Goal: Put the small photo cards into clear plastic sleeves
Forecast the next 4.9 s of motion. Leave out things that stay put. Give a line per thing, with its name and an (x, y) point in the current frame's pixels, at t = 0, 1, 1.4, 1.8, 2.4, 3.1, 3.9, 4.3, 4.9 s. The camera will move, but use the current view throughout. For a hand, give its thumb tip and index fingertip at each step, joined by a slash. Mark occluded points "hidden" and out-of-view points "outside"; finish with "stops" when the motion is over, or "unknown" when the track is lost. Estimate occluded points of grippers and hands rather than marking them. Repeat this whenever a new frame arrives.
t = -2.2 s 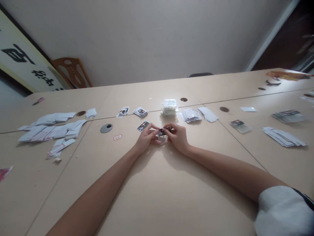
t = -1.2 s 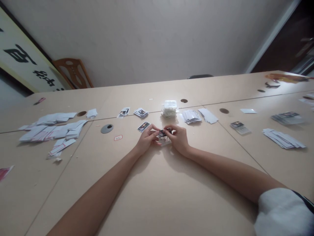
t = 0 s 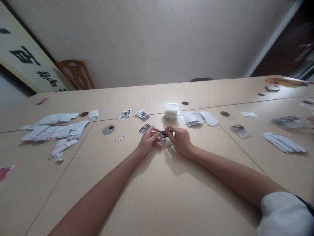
small dark photo card: (164, 134) (164, 131) (164, 132) (163, 132) (163, 131) (163, 131) (163, 131) (162, 131) (161, 128)
clear plastic sleeve: (165, 140) (165, 137) (166, 137) (165, 137) (164, 137) (165, 137) (164, 137) (162, 137) (162, 134)
left hand: (163, 132)/(159, 133) (160, 131)/(157, 132) (161, 131)/(157, 132) (161, 131)/(157, 132) (161, 131)/(157, 131) (160, 131)/(157, 132) (160, 132)/(157, 132) (159, 130)/(157, 131) (160, 131)/(154, 127)
right hand: (168, 131)/(165, 131) (169, 129)/(171, 134) (169, 129)/(171, 134) (170, 129)/(171, 134) (170, 128)/(171, 134) (170, 128)/(171, 133) (169, 129)/(171, 134) (167, 129)/(170, 134) (167, 129)/(168, 133)

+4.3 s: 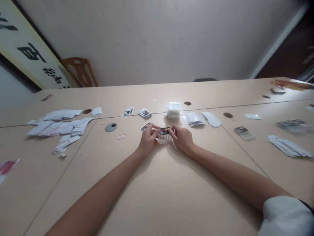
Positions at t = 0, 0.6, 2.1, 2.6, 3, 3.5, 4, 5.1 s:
small dark photo card: (165, 130) (164, 127) (186, 123) (251, 122) (242, 127) stops
clear plastic sleeve: (165, 136) (165, 133) (189, 129) (256, 127) (245, 132) stops
small dark photo card: (146, 127) (146, 127) (146, 127) (146, 127) (146, 127) (146, 127) (144, 128) (155, 132)
stack of photo cards: (145, 113) (145, 113) (145, 113) (145, 113) (145, 113) (145, 113) (143, 114) (139, 124)
left hand: (162, 129)/(159, 130) (162, 130)/(157, 126) (158, 133)/(159, 134) (140, 125)/(141, 120) (145, 128)/(141, 121) (142, 129)/(142, 122) (138, 129)/(143, 124) (157, 134)/(154, 131)
right hand: (169, 129)/(172, 134) (170, 129)/(170, 132) (186, 132)/(193, 119) (243, 125)/(257, 124) unknown

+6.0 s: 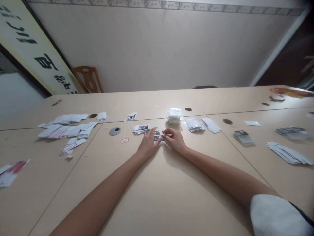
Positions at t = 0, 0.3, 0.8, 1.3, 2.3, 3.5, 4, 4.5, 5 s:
left hand: (161, 137)/(158, 128) (160, 136)/(158, 128) (161, 140)/(161, 134) (160, 140)/(162, 136) (159, 137)/(161, 135) (160, 137)/(160, 137) stops
right hand: (166, 136)/(162, 134) (163, 140)/(159, 136) (162, 141)/(160, 134) (167, 133)/(166, 131) (167, 131)/(167, 136) (163, 135)/(163, 136) stops

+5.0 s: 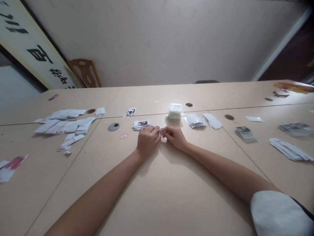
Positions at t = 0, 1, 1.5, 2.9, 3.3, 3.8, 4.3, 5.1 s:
left hand: (159, 133)/(159, 134) (158, 131)/(158, 131) stops
right hand: (163, 133)/(161, 134) (165, 133)/(164, 134) (165, 133)/(164, 134) (166, 135)/(167, 136) stops

